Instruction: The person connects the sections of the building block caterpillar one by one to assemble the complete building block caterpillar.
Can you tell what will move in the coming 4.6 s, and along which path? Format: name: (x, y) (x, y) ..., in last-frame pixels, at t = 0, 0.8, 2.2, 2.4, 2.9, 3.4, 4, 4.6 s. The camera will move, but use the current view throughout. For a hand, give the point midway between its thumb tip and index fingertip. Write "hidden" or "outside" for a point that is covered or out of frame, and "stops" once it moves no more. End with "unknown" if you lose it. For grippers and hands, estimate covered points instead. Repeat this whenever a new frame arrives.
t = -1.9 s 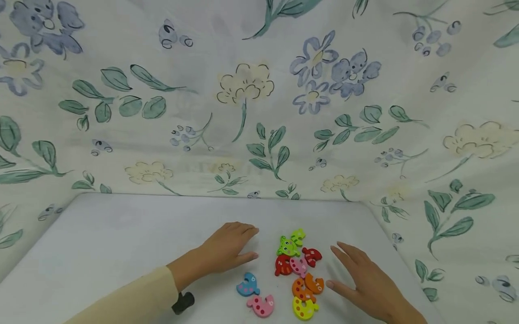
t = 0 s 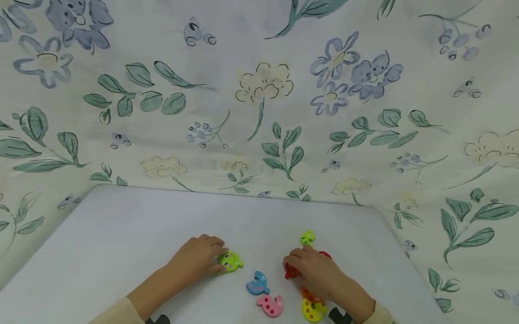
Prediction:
green caterpillar head block: (230, 262) (208, 268) (204, 267) (204, 267) (206, 267) stops
red caterpillar segment number 2: (292, 269) (279, 256) (221, 261) (221, 264) (223, 259) stops
left hand: (220, 262) (198, 269) stops
right hand: (286, 275) (269, 260) (216, 253) (218, 258) (219, 253) (219, 255) (251, 268) (263, 304)

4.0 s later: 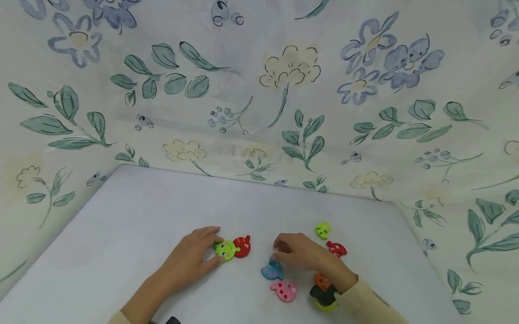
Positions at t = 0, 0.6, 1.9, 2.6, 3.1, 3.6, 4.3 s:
green striped caterpillar segment: (323, 230) (323, 230) (323, 230) (322, 231) (309, 242) (295, 241) (289, 239)
pink spotted caterpillar segment: (284, 291) (282, 288) (296, 264) stops
right hand: (267, 255) (277, 290) (325, 249) (316, 234) (305, 244) (293, 245) (308, 245)

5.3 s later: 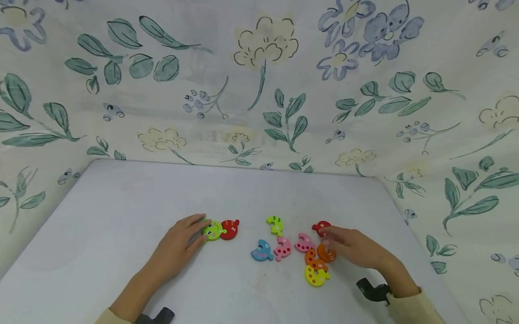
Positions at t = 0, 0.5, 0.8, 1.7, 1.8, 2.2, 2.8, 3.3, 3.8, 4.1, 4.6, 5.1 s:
red caterpillar segment number 2: (230, 229) (230, 229) (230, 229) (230, 229) (230, 229) (230, 229) (230, 229) (230, 229) (230, 229) (227, 236) (221, 239) (221, 239)
orange spotted caterpillar segment: (314, 259) (312, 259) (311, 256) (299, 246) (292, 244) (258, 240) (251, 241) (243, 219) (235, 220) (237, 228) (236, 237) (236, 237)
right hand: (315, 241) (307, 267) (304, 263) (295, 253) (287, 250) (257, 242) (241, 243) (236, 225) (227, 224) (229, 233) (268, 230) (267, 231)

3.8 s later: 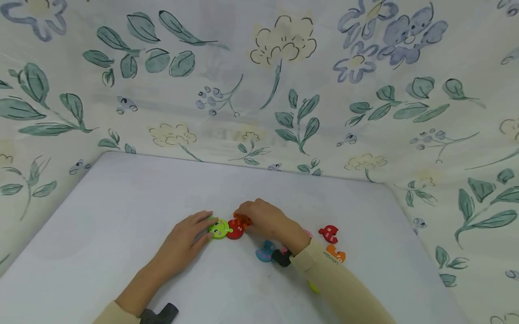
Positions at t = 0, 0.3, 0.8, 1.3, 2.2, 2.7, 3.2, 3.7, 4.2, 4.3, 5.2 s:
red caterpillar segment number 2: (235, 229) (233, 235) (227, 238) (227, 238) (227, 238) (227, 238) (226, 245) (223, 250) stops
orange spotted caterpillar segment: (242, 220) (244, 228) (242, 236) (242, 236) (242, 236) (242, 236) (241, 246) (235, 254) stops
pink spotted caterpillar segment: (307, 235) (307, 235) (307, 235) (307, 235) (307, 235) (315, 237) (284, 230) (241, 231) (241, 235) (240, 235) (247, 246)
left hand: (209, 229) (208, 226) (201, 223) (204, 226) stops
right hand: (234, 223) (236, 232) (276, 232) (274, 232) (295, 219) (303, 240) (272, 233) (233, 238) (232, 246) (232, 246) (243, 242)

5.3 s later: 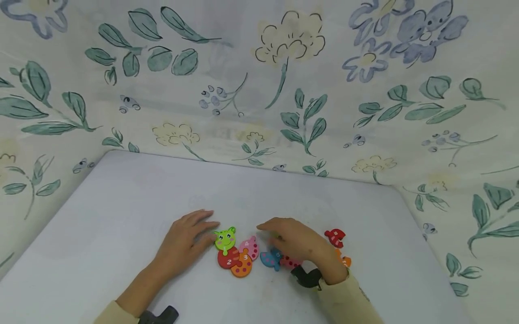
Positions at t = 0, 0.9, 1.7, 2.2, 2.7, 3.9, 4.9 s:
green striped caterpillar segment: hidden (288, 240) (284, 234) (257, 230) (255, 237) stops
right hand: (257, 236) (283, 233) (276, 237) (249, 234) (250, 239) (289, 237) (261, 254)

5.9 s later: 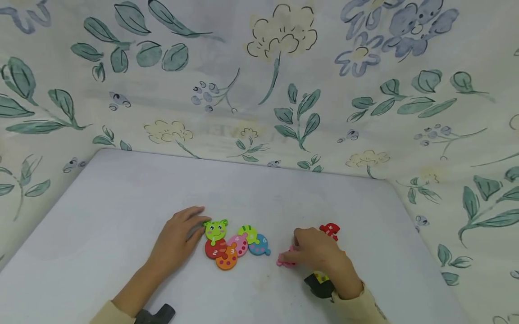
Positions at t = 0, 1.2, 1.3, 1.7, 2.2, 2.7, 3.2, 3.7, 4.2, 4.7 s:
yellow spotted caterpillar segment: (321, 277) (321, 283) (321, 279) (309, 276) (273, 252) (269, 254) stops
pink spotted caterpillar segment: (287, 259) (288, 258) (288, 258) (288, 258) (288, 258) (289, 257) (289, 257) (298, 260) stops
orange caterpillar tail block: (335, 253) (335, 253) (335, 253) (335, 253) (335, 253) (335, 253) (335, 253) (335, 253) (335, 251) (319, 251)
right hand: (283, 256) (315, 271) (315, 280) (301, 280) (266, 254) (263, 258) (272, 260) (292, 262) (326, 252) (312, 255)

